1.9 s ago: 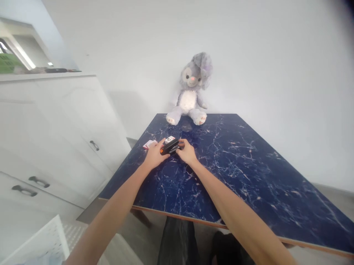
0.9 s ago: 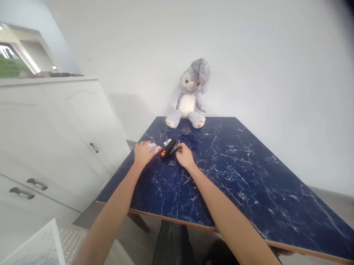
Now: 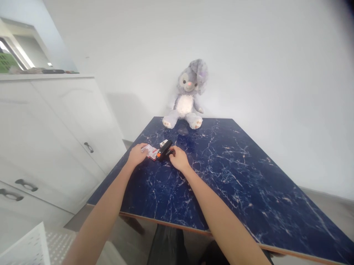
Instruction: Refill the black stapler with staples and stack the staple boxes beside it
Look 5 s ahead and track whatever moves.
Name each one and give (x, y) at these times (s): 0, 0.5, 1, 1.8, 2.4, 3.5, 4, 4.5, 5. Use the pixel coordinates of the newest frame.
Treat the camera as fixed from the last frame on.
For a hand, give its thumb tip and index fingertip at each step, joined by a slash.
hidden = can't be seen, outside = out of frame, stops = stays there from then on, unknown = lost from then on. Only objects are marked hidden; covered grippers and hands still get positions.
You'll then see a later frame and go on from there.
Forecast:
red and white staple box: (144, 149) (142, 144) (150, 148) (153, 149) (155, 151) (179, 159) (178, 160) (178, 155) (174, 151)
red and white staple box: (150, 150) (150, 150) (151, 151) (153, 153) (155, 156) hidden (169, 164) (174, 161) (178, 177)
left hand: (146, 150)/(148, 145) (142, 148)/(142, 145) (149, 152)/(150, 148) (155, 155)/(153, 150) (156, 160)/(154, 153) (176, 164)/(176, 159) (169, 167)/(167, 165) (171, 164)/(171, 162) (164, 159)/(162, 147)
right hand: (172, 155)/(169, 151) (172, 155)/(168, 151) (172, 156)/(168, 153) (172, 155)/(168, 153) (173, 154)/(171, 150) (198, 145)/(195, 143) (192, 143)/(187, 144) (185, 143)/(181, 145) (180, 144)/(177, 146)

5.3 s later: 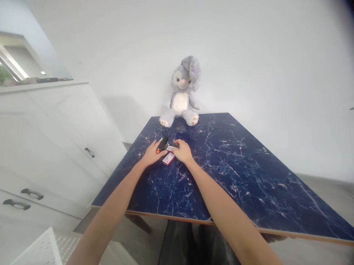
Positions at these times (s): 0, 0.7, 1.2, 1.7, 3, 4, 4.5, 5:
black stapler with orange tip: (163, 145) (188, 158) (200, 153) stops
red and white staple box: (172, 149) (193, 172) (193, 172) (193, 172) hidden hidden (183, 156) (197, 147)
left hand: (165, 152)/(163, 142) (183, 161)/(185, 154) (161, 138)/(169, 135) (173, 138)/(182, 139) (172, 145)/(176, 145) (168, 143)/(172, 142) (166, 140)/(169, 137) (191, 152)/(198, 145)
right hand: (174, 149)/(174, 144) (198, 153)/(193, 151) (199, 142)/(194, 142) (201, 140)/(196, 139) (176, 180)/(165, 176) (183, 170)/(185, 167) (185, 153)/(183, 149) (202, 138)/(203, 140)

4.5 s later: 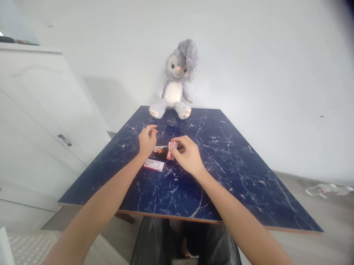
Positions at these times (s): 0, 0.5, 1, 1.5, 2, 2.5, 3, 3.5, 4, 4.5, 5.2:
red and white staple box: (171, 150) (187, 141) (180, 138) (180, 136) (176, 136) (176, 136) (174, 135) (168, 133) (170, 136) (169, 136) (167, 136)
silver strip of staples: hidden hidden hidden hidden hidden hidden hidden hidden (181, 141) (180, 138) (185, 134)
left hand: (154, 131)/(158, 128) (180, 146)/(189, 139) (173, 137)/(176, 133) (175, 138)/(174, 130) (176, 139)/(173, 134) (172, 136)/(169, 141) (168, 133)/(166, 137) (162, 129)/(159, 129) (165, 132)/(166, 126) (164, 132)/(165, 129) (163, 134)/(163, 132)
right hand: (174, 147)/(173, 143) (194, 132)/(194, 134) (189, 136)/(187, 133) (189, 134)/(187, 134) (184, 138)/(184, 135) (186, 135)/(184, 133) (190, 134)/(187, 134) (183, 140)/(180, 135) (182, 143)/(182, 140) (183, 142)/(183, 141) (190, 136)/(187, 133)

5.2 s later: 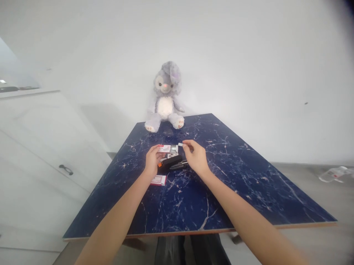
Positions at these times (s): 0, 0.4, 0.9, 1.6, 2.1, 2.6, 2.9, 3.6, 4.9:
black stapler with orange tip: (171, 163) (171, 163) (171, 163) (171, 163) (171, 163) (179, 161) stops
red and white staple box: (165, 149) (169, 146) (174, 146) (172, 154) (191, 178) stops
silver strip of staples: (181, 144) (182, 146) (183, 146) (184, 146) (189, 152) (188, 161) (188, 161) hidden hidden
left hand: (160, 147)/(161, 145) (163, 147)/(163, 145) (168, 148)/(166, 145) (168, 152)/(165, 153) (179, 164)/(181, 162) (172, 152)/(175, 157) (172, 152)/(174, 155) (166, 149)/(170, 153) (173, 154)/(175, 156)
right hand: (185, 145)/(182, 144) (183, 146)/(181, 145) (184, 147)/(181, 147) (187, 146)/(184, 144) (190, 153)/(187, 149) (188, 163)/(185, 162) (194, 152)/(192, 151) (190, 158)/(189, 160) (188, 162)/(187, 164)

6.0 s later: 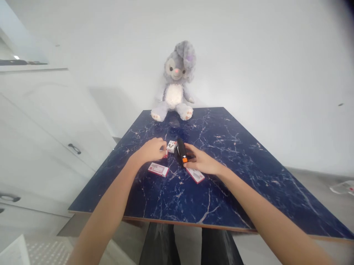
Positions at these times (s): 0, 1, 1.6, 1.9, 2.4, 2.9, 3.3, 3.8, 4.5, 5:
red and white staple box: (158, 169) (162, 170) (173, 157) (174, 157) (173, 157) (173, 158) (174, 157) (174, 156) (174, 158) (174, 159)
red and white staple box: (165, 154) (176, 166) stops
left hand: (165, 151)/(166, 152) (169, 169)/(158, 151) (176, 165)/(181, 142) (175, 160)/(179, 141) (175, 165)/(178, 141) (176, 161)/(174, 159) (175, 164)/(175, 158) (175, 160)/(176, 159) stops

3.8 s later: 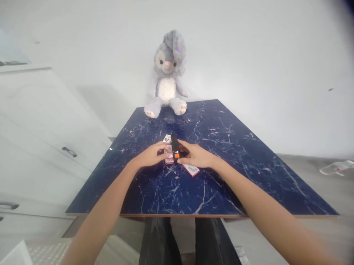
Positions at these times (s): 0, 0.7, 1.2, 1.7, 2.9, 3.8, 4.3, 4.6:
red and white staple box: (191, 169) (191, 169) (191, 169) (191, 169) (186, 157) (169, 155) stops
red and white staple box: (169, 152) (169, 154) (169, 156) (169, 155) (169, 155) (169, 162) stops
left hand: (170, 156)/(170, 155) (168, 156)/(171, 153) (168, 156)/(172, 155) (170, 157)/(170, 154) (172, 159)/(170, 152) (169, 149)/(168, 150) (162, 137)/(168, 132) (164, 140)/(171, 140)
right hand: (180, 163)/(173, 140) (180, 162)/(172, 140) (179, 162)/(172, 141) (180, 163)/(172, 140) (188, 164)/(182, 155) (180, 145)/(180, 134) (180, 143)/(179, 137) (177, 149)/(177, 140)

